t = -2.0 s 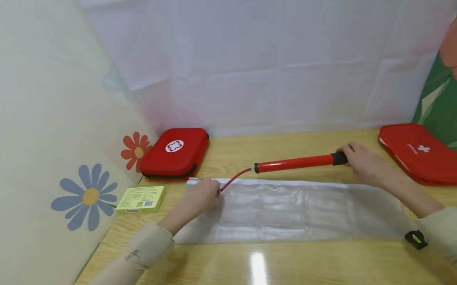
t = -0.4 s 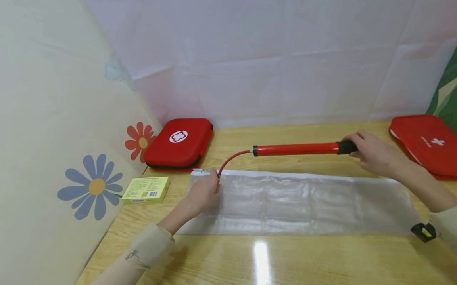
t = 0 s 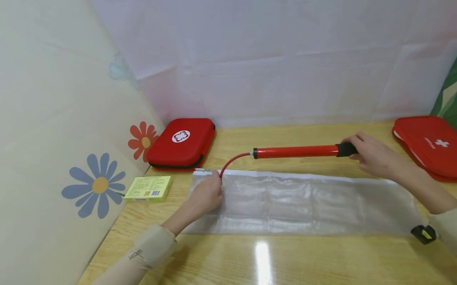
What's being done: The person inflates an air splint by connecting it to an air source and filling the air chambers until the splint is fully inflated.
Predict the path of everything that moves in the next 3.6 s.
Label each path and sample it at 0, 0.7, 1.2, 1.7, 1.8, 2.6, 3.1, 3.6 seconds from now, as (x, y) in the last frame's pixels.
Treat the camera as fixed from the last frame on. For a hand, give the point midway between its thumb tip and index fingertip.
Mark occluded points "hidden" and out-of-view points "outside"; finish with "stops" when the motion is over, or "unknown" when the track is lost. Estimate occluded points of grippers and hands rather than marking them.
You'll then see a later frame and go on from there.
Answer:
red hand air pump with hose: (297, 151) (296, 152) (299, 152) (297, 149) (297, 149) (288, 150) (281, 153) (279, 155)
right hand: (331, 151) (330, 151) (334, 150) (333, 147) (333, 147) (326, 148) (318, 151) (315, 152)

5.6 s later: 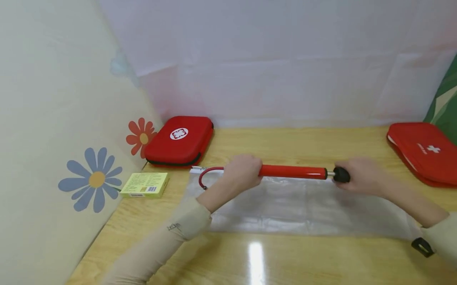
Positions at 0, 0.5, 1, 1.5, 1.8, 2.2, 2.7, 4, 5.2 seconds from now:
red hand air pump with hose: (283, 171) (273, 172) (275, 174) (270, 170) (270, 173) (269, 175) (264, 171) (264, 173) (269, 172)
left hand: (242, 174) (235, 176) (242, 179) (232, 174) (233, 176) (236, 179) (227, 175) (228, 177) (234, 177)
right hand: (323, 179) (325, 176) (307, 177) (326, 173) (315, 175) (300, 177) (319, 174) (312, 176) (310, 169)

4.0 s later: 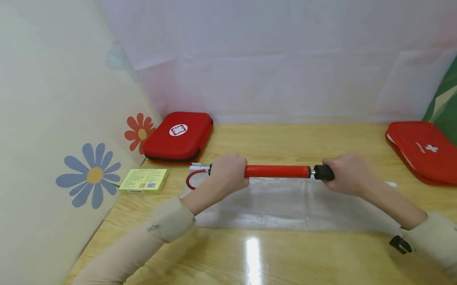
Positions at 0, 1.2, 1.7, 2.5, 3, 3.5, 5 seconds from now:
right hand: (311, 174) (309, 167) (316, 168) (312, 171) (316, 165) (310, 166) (302, 169)

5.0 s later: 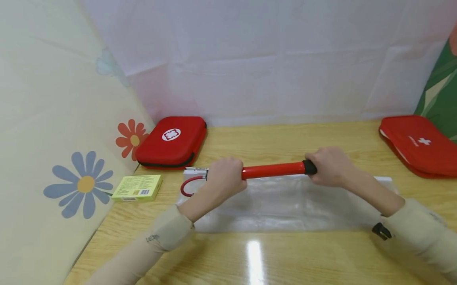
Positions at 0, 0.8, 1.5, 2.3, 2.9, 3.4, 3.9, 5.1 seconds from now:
red hand air pump with hose: (259, 171) (256, 167) (247, 169) (256, 176) (252, 172) (255, 173) (259, 179) (251, 175)
left hand: (224, 176) (222, 173) (211, 174) (222, 179) (218, 177) (222, 177) (242, 183) (234, 178)
right hand: (297, 169) (296, 168) (320, 166) (296, 174) (320, 168) (305, 172) (287, 179) (292, 175)

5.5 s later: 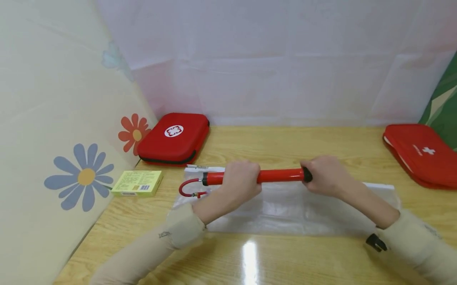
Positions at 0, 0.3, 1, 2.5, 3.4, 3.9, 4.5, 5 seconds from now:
red hand air pump with hose: (258, 177) (247, 171) (256, 178) (253, 183) (245, 177) (252, 178) (251, 175) (247, 178)
left hand: (239, 179) (227, 175) (239, 180) (236, 186) (224, 180) (234, 182) (231, 178) (228, 181)
right hand: (292, 177) (316, 171) (297, 179) (299, 187) (312, 181) (291, 183) (295, 175) (313, 175)

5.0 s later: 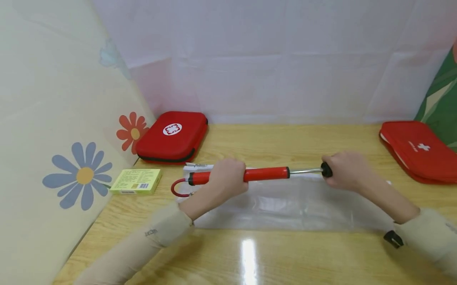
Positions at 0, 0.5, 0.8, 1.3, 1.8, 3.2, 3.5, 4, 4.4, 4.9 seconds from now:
red hand air pump with hose: (246, 175) (253, 175) (251, 177) (248, 174) (254, 174) (249, 171) (250, 169) (255, 171) (247, 175) (257, 173)
left hand: (227, 178) (238, 178) (234, 180) (230, 178) (239, 179) (230, 176) (233, 174) (237, 175) (227, 178) (243, 177)
right hand: (311, 171) (287, 176) (283, 177) (313, 173) (289, 176) (291, 173) (286, 170) (286, 176) (311, 181) (288, 178)

